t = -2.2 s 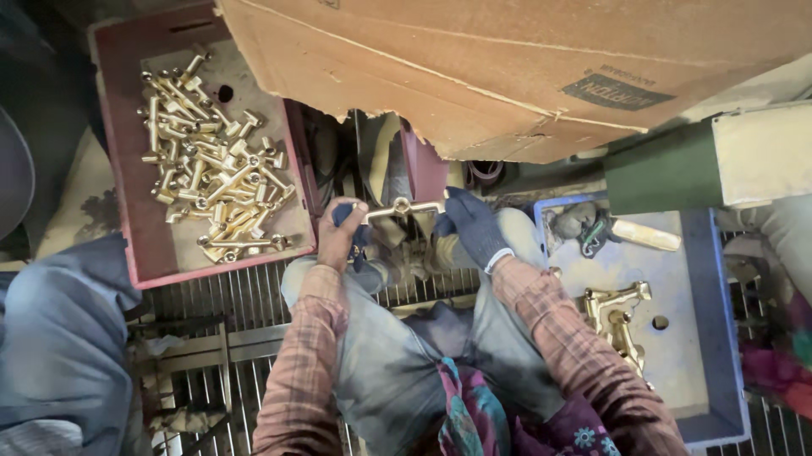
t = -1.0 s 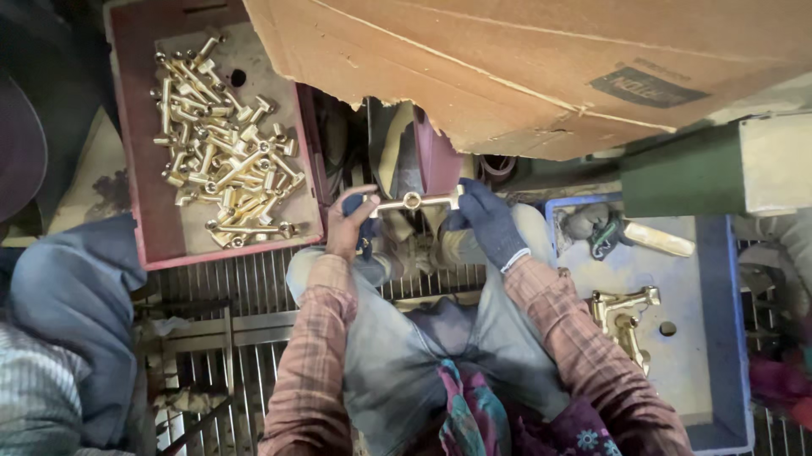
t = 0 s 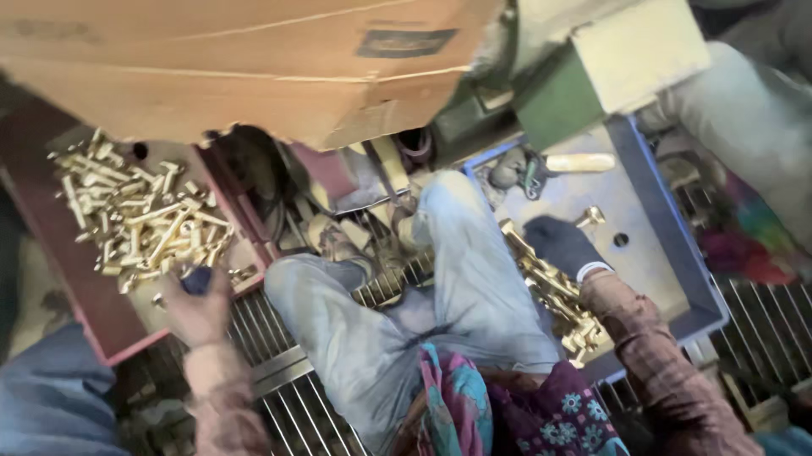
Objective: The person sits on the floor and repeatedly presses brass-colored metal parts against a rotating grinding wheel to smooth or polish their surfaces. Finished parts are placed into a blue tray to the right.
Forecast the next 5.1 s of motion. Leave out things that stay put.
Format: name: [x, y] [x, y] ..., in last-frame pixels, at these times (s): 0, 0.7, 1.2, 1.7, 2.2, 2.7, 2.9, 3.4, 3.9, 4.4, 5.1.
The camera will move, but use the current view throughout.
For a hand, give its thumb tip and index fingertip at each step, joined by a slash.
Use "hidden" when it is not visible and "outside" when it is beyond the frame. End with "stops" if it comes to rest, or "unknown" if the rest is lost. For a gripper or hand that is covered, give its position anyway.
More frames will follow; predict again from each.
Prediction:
brass faucet body: hidden [603, 224] [401, 234] [362, 205] [362, 200] [359, 195] [359, 194] [359, 194] [366, 202] [357, 191] [356, 201]
left hand: [223, 265]/[181, 262] [308, 291]/[291, 280] [329, 238]/[343, 229] [303, 211]/[311, 212] [304, 204]/[316, 207] [315, 205]/[323, 206] [319, 208]/[330, 206] [322, 210]/[338, 212] [304, 212]/[310, 214] [304, 200]/[316, 202] [319, 225]/[319, 223]
right hand: [521, 236]/[526, 227] [580, 226]/[598, 207] [430, 229]/[431, 207] [389, 199]/[385, 175] [379, 187]/[379, 171] [373, 178]/[384, 190] [371, 176]/[381, 187] [374, 173]/[384, 186] [391, 195]/[390, 172] [369, 176]/[372, 175] [380, 182]/[378, 185]

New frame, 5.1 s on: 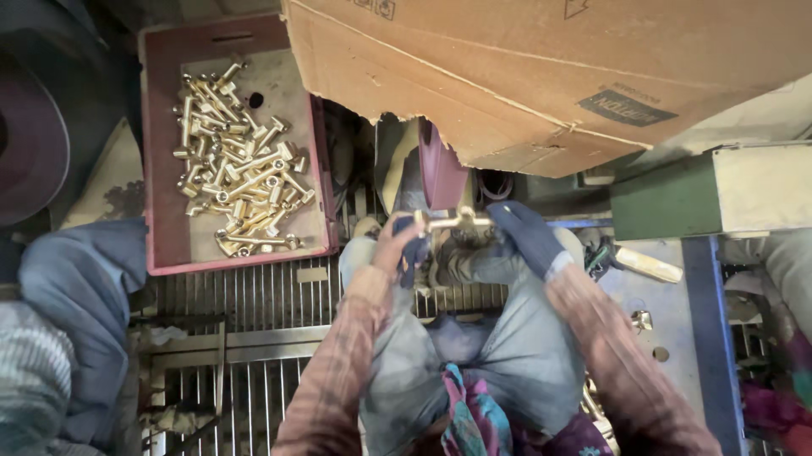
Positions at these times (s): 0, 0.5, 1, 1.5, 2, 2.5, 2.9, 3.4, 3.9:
brass faucet body: [462, 220] [431, 234] [424, 217] [421, 216] [422, 214] [421, 207] [418, 206] [430, 237] [423, 211]
left hand: [418, 229]/[416, 227] [382, 227]/[382, 223] [373, 201]/[378, 205] [372, 198]/[380, 209] [377, 210]/[382, 209] [376, 203]/[380, 210] [373, 200]/[375, 212] [376, 234]/[380, 225] [380, 200]/[387, 190]
right hand: [497, 213]/[489, 214] [477, 234]/[477, 207] [463, 215]/[460, 204] [464, 212]/[461, 202] [465, 205]/[459, 200] [470, 193]/[463, 200] [469, 193]/[457, 207] [483, 233]/[473, 215] [471, 205]/[462, 200]

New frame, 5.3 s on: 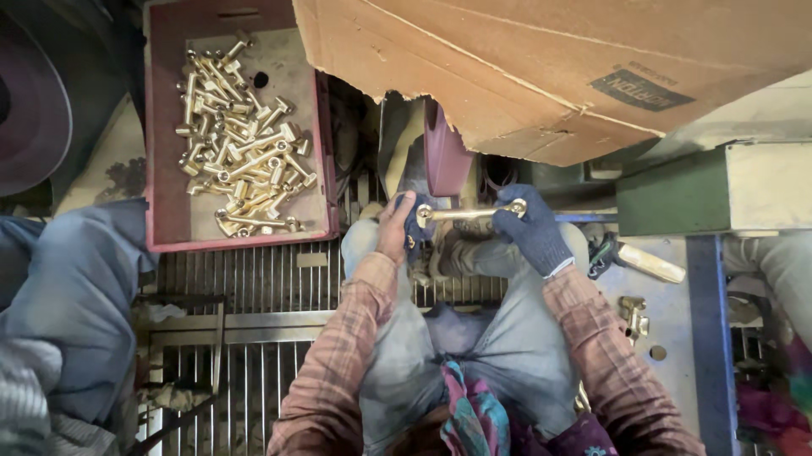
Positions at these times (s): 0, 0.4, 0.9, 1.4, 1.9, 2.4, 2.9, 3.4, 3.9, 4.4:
brass faucet body: [471, 213] [475, 202] [468, 197] [464, 196] [464, 195] [483, 211] [470, 198] [464, 193] [457, 229] [428, 201]
left hand: [410, 195]/[418, 196] [418, 184]/[425, 188] [412, 185]/[419, 189] [415, 187]/[425, 192] [421, 192]/[433, 200] [419, 206]/[423, 207] [416, 184]/[423, 189] [413, 186]/[429, 196] [414, 241]/[406, 221] [376, 189]/[379, 189]
right hand: [499, 215]/[504, 197] [499, 204]/[507, 190] [493, 190]/[498, 181] [492, 182]/[492, 188] [490, 193]/[480, 190] [517, 217]/[521, 197] [496, 194]/[502, 182] [491, 185]/[483, 190] [509, 235]/[497, 221] [472, 206]/[477, 180]

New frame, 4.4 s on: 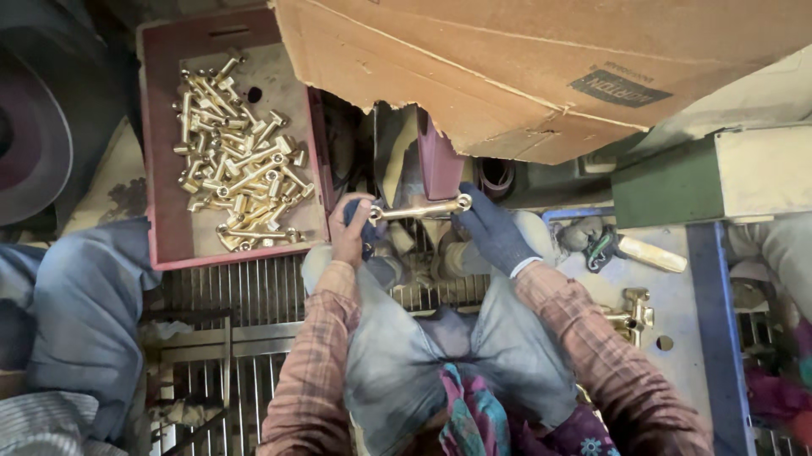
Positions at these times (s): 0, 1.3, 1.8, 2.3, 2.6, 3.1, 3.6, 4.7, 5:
brass faucet body: [420, 210] [419, 198] [416, 200] [423, 220] [421, 206] [418, 197] [440, 247] [467, 236] [462, 206]
left hand: [367, 201]/[370, 200] [371, 198]/[374, 198] [371, 197]/[374, 204] [372, 218]/[378, 206] [375, 196]/[379, 187] [375, 187]/[385, 190] [388, 266]/[394, 251] [410, 218]/[418, 215] [406, 194]/[416, 199]
right hand: [464, 214]/[468, 187] [464, 186]/[456, 187] [461, 184]/[454, 200] [479, 225]/[472, 203] [469, 204]/[462, 193] [463, 180]/[459, 197] [476, 222]/[465, 232] [499, 241]/[502, 211] [490, 205]/[494, 188]

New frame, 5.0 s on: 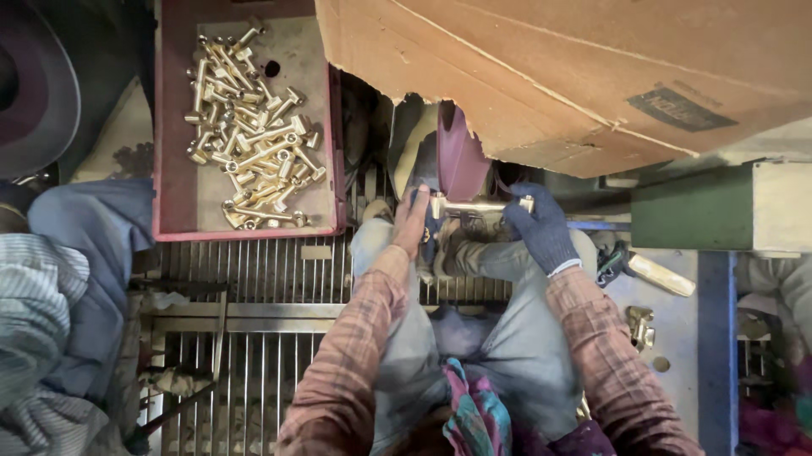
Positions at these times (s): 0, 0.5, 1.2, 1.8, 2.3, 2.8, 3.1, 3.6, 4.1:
brass faucet body: [480, 206] [474, 200] [481, 205] [481, 200] [476, 205] [447, 210] [439, 198] [437, 194] [442, 203]
left hand: [423, 188]/[433, 194] [426, 183]/[426, 185] [429, 194]/[441, 204] [430, 182]/[436, 189] [428, 193]/[434, 204] [409, 215]/[400, 197] [402, 193]/[396, 186] [396, 177]/[392, 194] [400, 206]/[395, 188]
right hand: [510, 208]/[515, 191] [503, 189]/[505, 196] [514, 201]/[512, 206] [508, 200]/[513, 190] [504, 195]/[507, 213] [500, 216]/[492, 193] [484, 194]/[477, 184] [485, 186]/[473, 196] [494, 209]/[485, 189]

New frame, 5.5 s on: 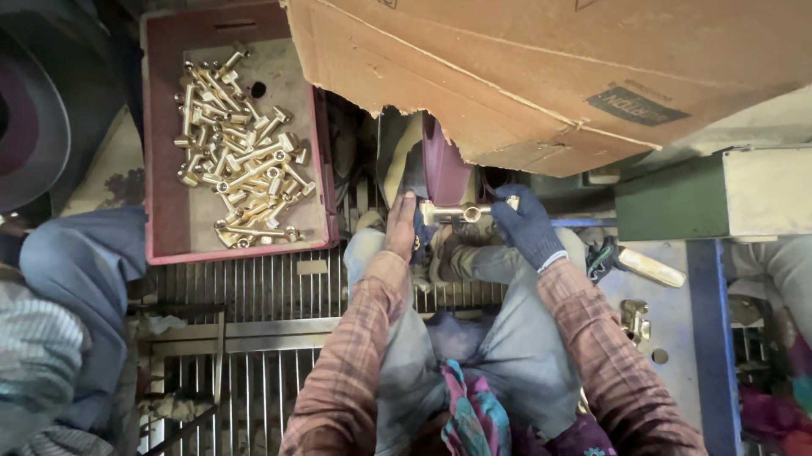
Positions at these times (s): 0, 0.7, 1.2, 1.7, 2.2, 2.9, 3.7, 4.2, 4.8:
brass faucet body: [469, 213] [466, 203] [478, 224] [467, 199] [460, 212] [420, 210] [423, 210] [421, 202] [318, 182]
left hand: [408, 195]/[419, 198] [413, 194]/[423, 203] [410, 217]/[418, 220] [410, 185]/[418, 193] [413, 212]/[413, 211] [383, 203]/[376, 198] [382, 205]/[377, 201] [383, 201]/[382, 189] [320, 174]/[303, 155]
right hand: [495, 208]/[499, 194] [489, 192]/[496, 204] [505, 220]/[506, 208] [494, 194]/[493, 193] [503, 204]/[490, 204] [466, 207]/[461, 195] [476, 208]/[466, 199] [470, 199]/[463, 194] [476, 245]/[465, 257]

